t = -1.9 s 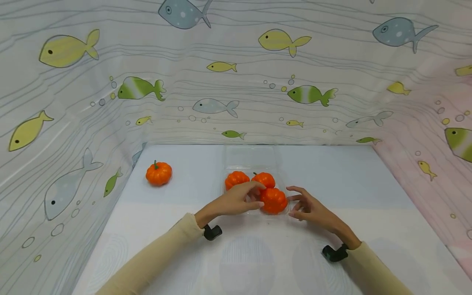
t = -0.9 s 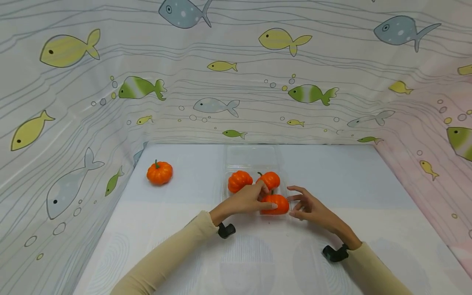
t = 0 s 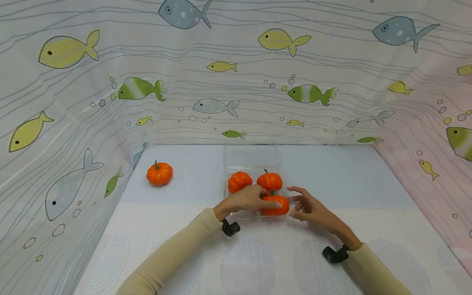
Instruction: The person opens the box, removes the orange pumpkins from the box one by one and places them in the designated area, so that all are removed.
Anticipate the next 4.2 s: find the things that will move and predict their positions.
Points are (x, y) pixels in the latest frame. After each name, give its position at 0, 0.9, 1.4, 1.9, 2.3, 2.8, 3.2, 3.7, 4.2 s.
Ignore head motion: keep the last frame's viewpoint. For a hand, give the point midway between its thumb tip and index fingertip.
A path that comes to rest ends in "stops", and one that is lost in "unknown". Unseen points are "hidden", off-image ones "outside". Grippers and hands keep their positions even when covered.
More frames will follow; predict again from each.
small orange pumpkin: (274, 206) (267, 196) (259, 189) (249, 183) (240, 181) (227, 179) (213, 177) (200, 173) (192, 170)
left hand: (270, 207) (266, 195) (257, 188) (246, 183) (237, 180) (223, 178) (209, 177) (195, 172) (188, 170)

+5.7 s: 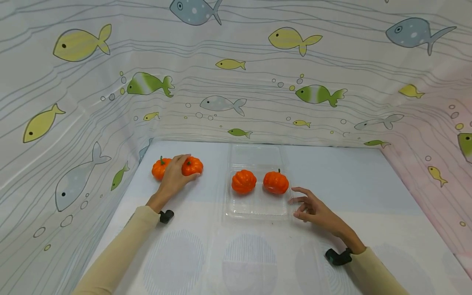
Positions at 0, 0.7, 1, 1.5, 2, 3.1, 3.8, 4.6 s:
small orange pumpkin: (276, 183) (276, 183) (276, 183) (276, 183) (276, 183) (277, 193) (278, 188) (271, 179)
left hand: (190, 165) (212, 162) (227, 165) (253, 171) (268, 178) (276, 195) (277, 190) (272, 181)

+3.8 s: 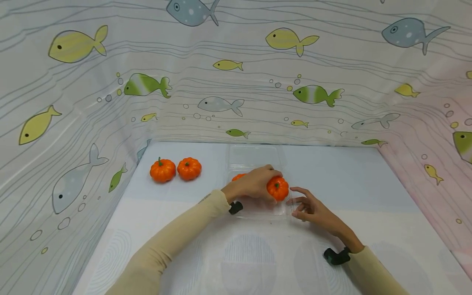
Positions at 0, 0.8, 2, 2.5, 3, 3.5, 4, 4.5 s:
small orange pumpkin: (277, 188) (270, 179) (227, 175) (208, 179) (190, 184) (177, 188) (162, 192) (154, 193)
left hand: (275, 190) (270, 181) (225, 176) (203, 179) (185, 185) (172, 189) (156, 192) (147, 192)

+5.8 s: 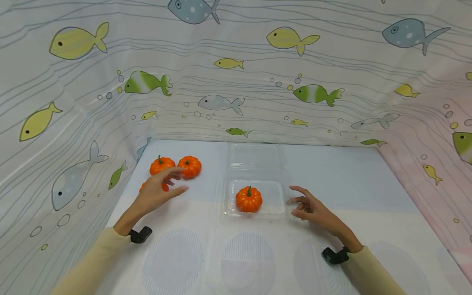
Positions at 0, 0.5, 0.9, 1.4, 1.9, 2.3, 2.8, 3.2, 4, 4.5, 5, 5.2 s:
small orange pumpkin: (249, 199) (249, 199) (249, 199) (249, 199) (249, 200) (251, 200) (250, 196) (250, 191) (227, 185) (218, 185) (206, 186) (200, 188)
left hand: (179, 180) (214, 187) (232, 193) (243, 196) (246, 199) (249, 201) (249, 198) (248, 192) (225, 185) (215, 185) (203, 186) (198, 188)

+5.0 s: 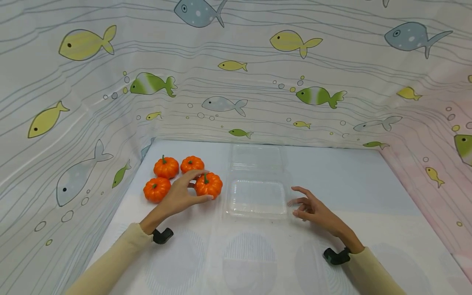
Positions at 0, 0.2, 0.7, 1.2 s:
small orange pumpkin: (209, 186) (203, 187) (193, 187) (188, 187)
left hand: (206, 186) (201, 187) (191, 188) (186, 187)

